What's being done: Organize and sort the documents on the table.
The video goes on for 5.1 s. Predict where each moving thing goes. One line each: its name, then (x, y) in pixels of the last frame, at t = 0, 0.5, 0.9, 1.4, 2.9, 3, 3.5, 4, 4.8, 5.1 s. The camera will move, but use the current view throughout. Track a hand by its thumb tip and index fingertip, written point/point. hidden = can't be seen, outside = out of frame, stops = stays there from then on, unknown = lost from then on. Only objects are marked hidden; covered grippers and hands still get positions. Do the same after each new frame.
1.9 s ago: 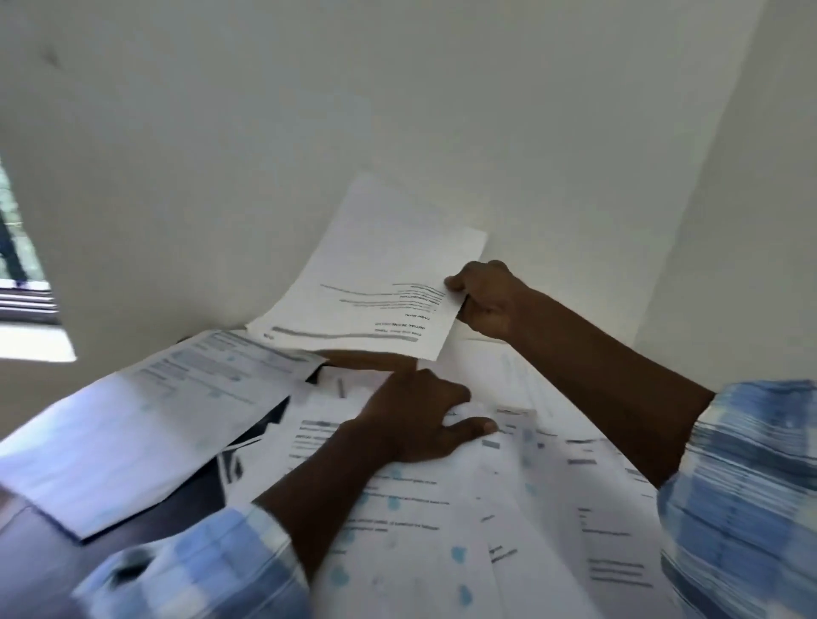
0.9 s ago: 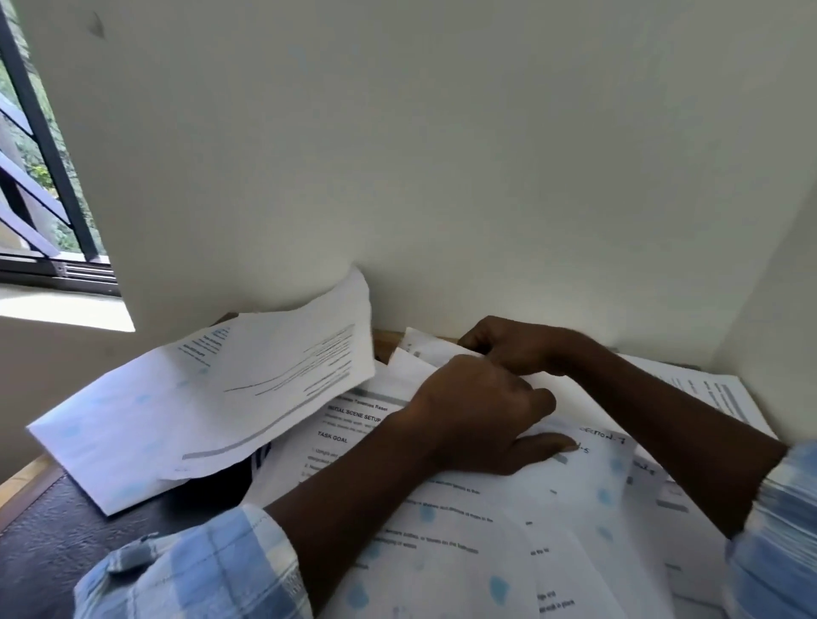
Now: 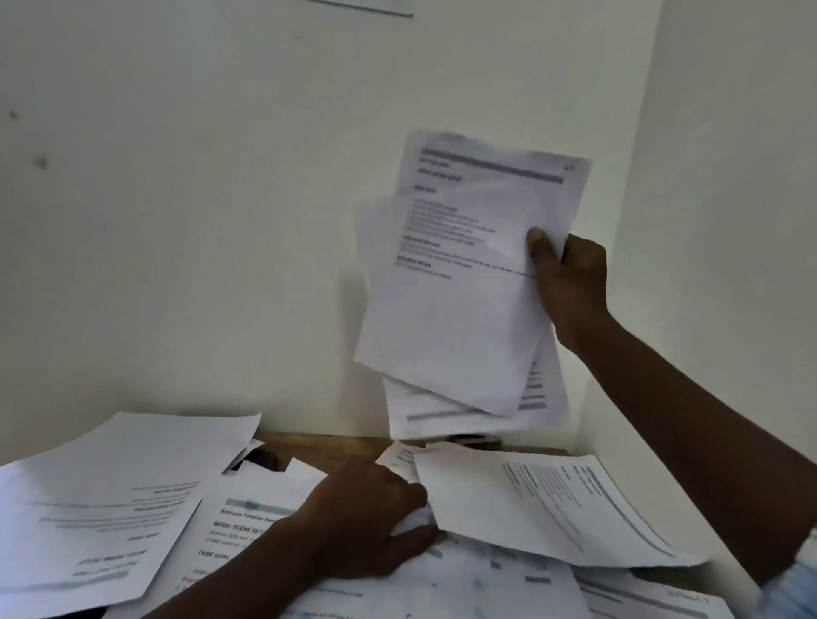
small bunch of printed task sheets: (470, 274) (525, 431) (528, 450) (574, 479) stops
stack of blue-stamped sheets: (345, 593) (345, 593) (345, 593) (345, 593) (345, 593) (345, 593) (345, 593) outside (132, 600) outside
left hand: (440, 529)/(421, 500) (432, 529)/(424, 509) (436, 537)/(429, 511) (430, 540)/(412, 516) (433, 533)/(412, 516) (433, 535)/(408, 519) (436, 536)/(399, 533) (435, 492)/(390, 499) (321, 367)/(256, 380) (207, 454)/(152, 462)
right hand: (531, 233)/(530, 262) (582, 386)/(572, 387) (566, 412)/(623, 379) (425, 564)/(445, 491) outside outside/(468, 618) outside/(474, 602) (508, 505)/(504, 526) (474, 541)/(466, 528) (389, 549)/(375, 515)

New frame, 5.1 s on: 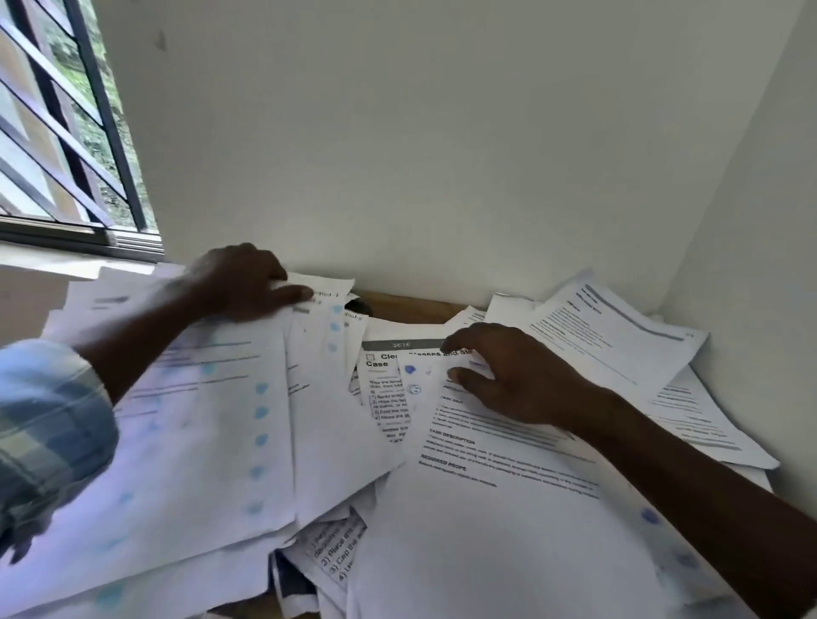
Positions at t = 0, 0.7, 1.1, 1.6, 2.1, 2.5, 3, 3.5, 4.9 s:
stack of blue-stamped sheets: (204, 421) (211, 435) (211, 428) (211, 427) (215, 413) (210, 416) (214, 427) (269, 389) (291, 398)
printed task sheet with curled corner: hidden hidden (396, 326) (408, 332) (418, 209) (405, 192) (410, 227) (483, 269) (481, 314)
printed task description sheet: (498, 491) (461, 456) (496, 427) stops
left hand: (317, 293)/(281, 297) (290, 316)/(257, 330) (290, 314)/(253, 328) (292, 313)/(260, 328) (289, 312)/(257, 327) (290, 312)/(259, 326) (290, 312)/(254, 327) (358, 298)/(326, 278) (305, 282)/(302, 288)
right hand: (452, 371)/(443, 349) (365, 377)/(378, 340) (414, 372)/(406, 360) (388, 327)/(391, 324) (469, 136)/(470, 140) (484, 147)/(483, 146) (489, 187)/(490, 184) (565, 271)/(564, 238) (537, 324)/(547, 304)

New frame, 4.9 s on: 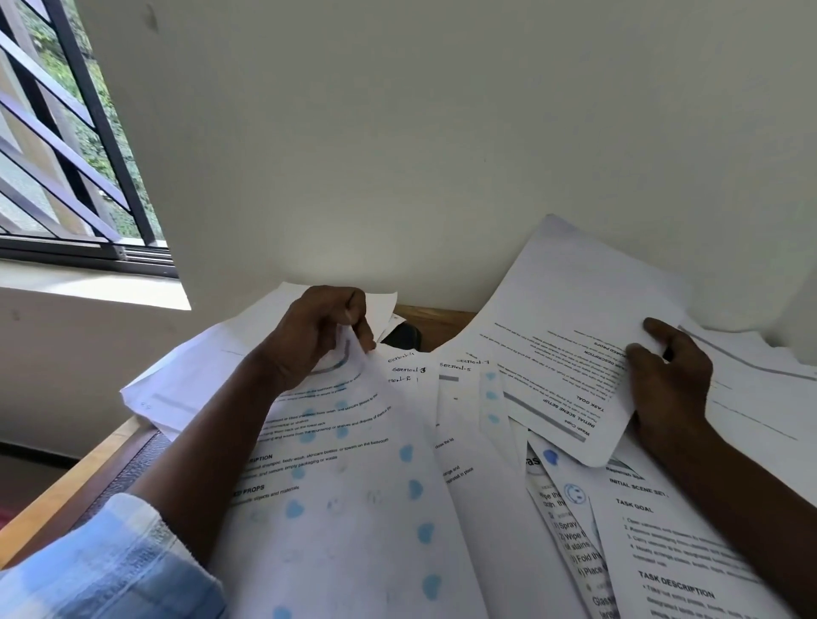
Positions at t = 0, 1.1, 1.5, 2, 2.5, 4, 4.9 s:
stack of blue-stamped sheets: (351, 485) (311, 521) (312, 526) (313, 510) (316, 511) (396, 277) (446, 269)
printed task sheet with curled corner: (568, 345) (599, 360) stops
tableware task sheet: hidden hidden (649, 511) (677, 545) (589, 574) stops
left hand: (350, 319)/(348, 328) (426, 369)/(389, 359) (362, 314)/(384, 352) (349, 313)/(354, 349) (310, 289)/(350, 341) (297, 245)/(281, 210) (379, 282)/(354, 253)
right hand: (631, 349)/(641, 321) (579, 350)/(577, 310) (439, 414)/(430, 411) (434, 429)/(455, 404) (494, 371)/(452, 360) (518, 216)/(509, 198) (509, 288)/(526, 262)

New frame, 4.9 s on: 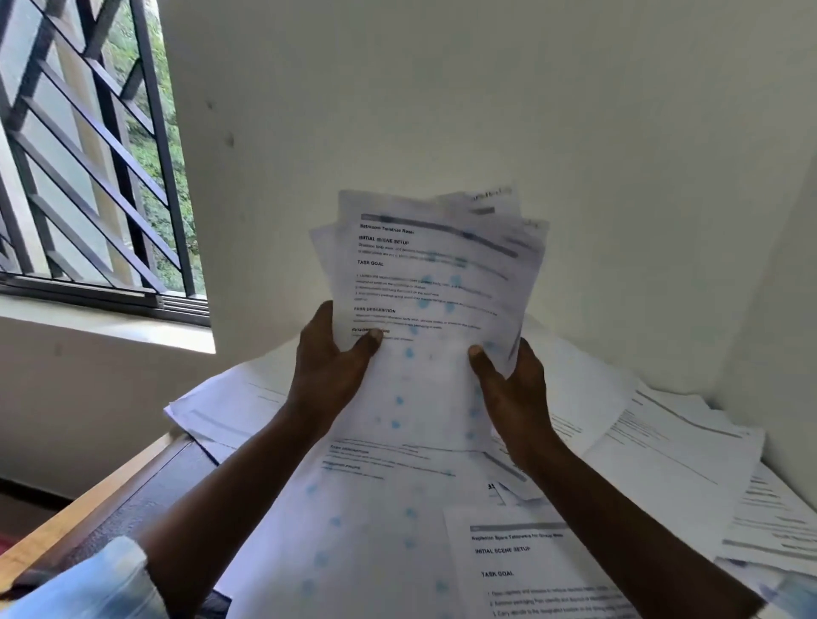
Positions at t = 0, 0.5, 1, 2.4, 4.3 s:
stack of blue-stamped sheets: (428, 325) (426, 339) (419, 352) (231, 520) (246, 448)
few blue-stamped sheets: (351, 536) (351, 536) (351, 536) (351, 536) (386, 536)
left hand: (378, 332)/(361, 310) (378, 340)/(370, 323) (378, 346)/(369, 327) (349, 415)/(349, 366) (387, 332)/(416, 372)
right hand: (474, 342)/(487, 324) (526, 365)/(496, 368) (508, 369)/(491, 361) (417, 424)/(455, 406) (472, 405)/(492, 433)

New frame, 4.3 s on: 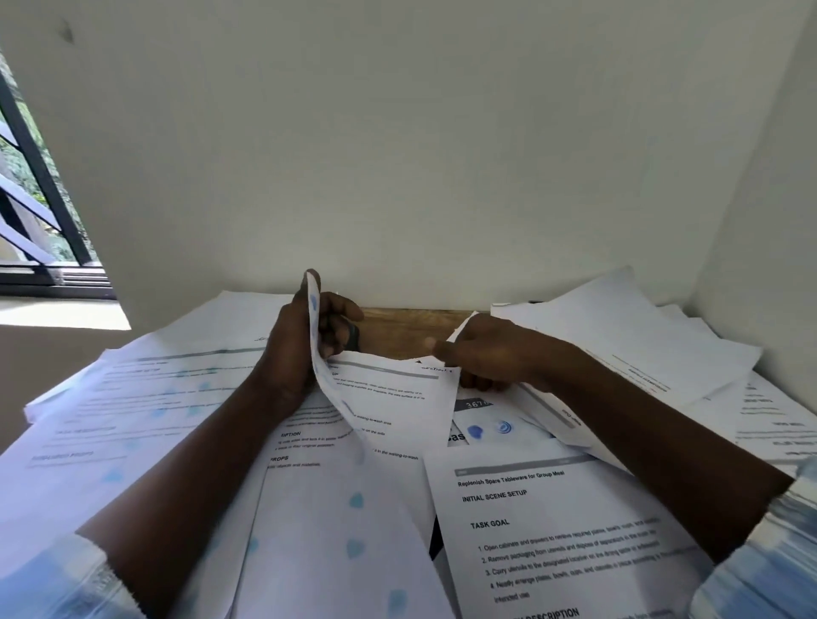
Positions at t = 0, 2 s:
few blue-stamped sheets: (338, 510) (337, 492)
left hand: (313, 270)/(358, 316) (287, 252)/(304, 324)
right hand: (428, 346)/(455, 375) (445, 366)/(451, 364)

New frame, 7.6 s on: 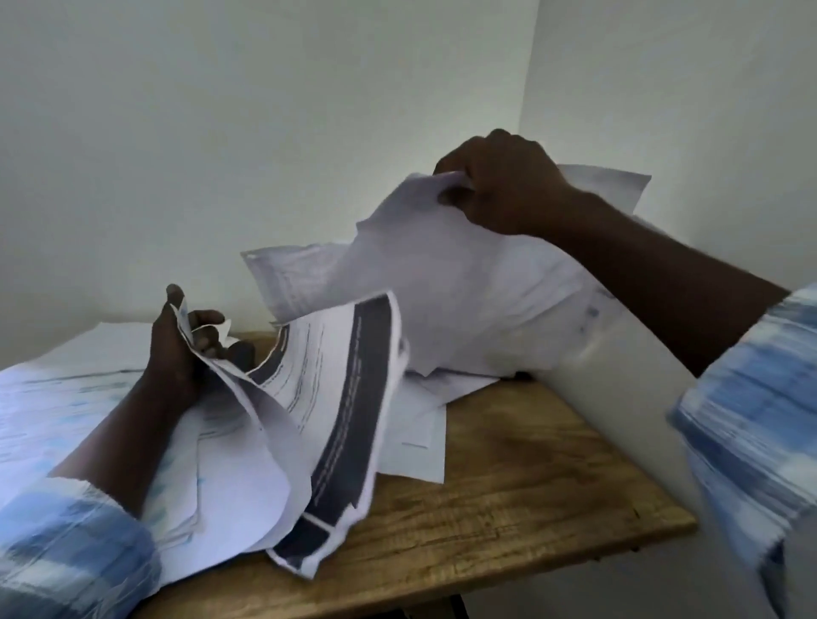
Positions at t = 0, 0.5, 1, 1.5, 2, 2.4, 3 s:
printed sheet with lines of text: hidden hidden (394, 360) (389, 356) (415, 363) (494, 389) (491, 385)

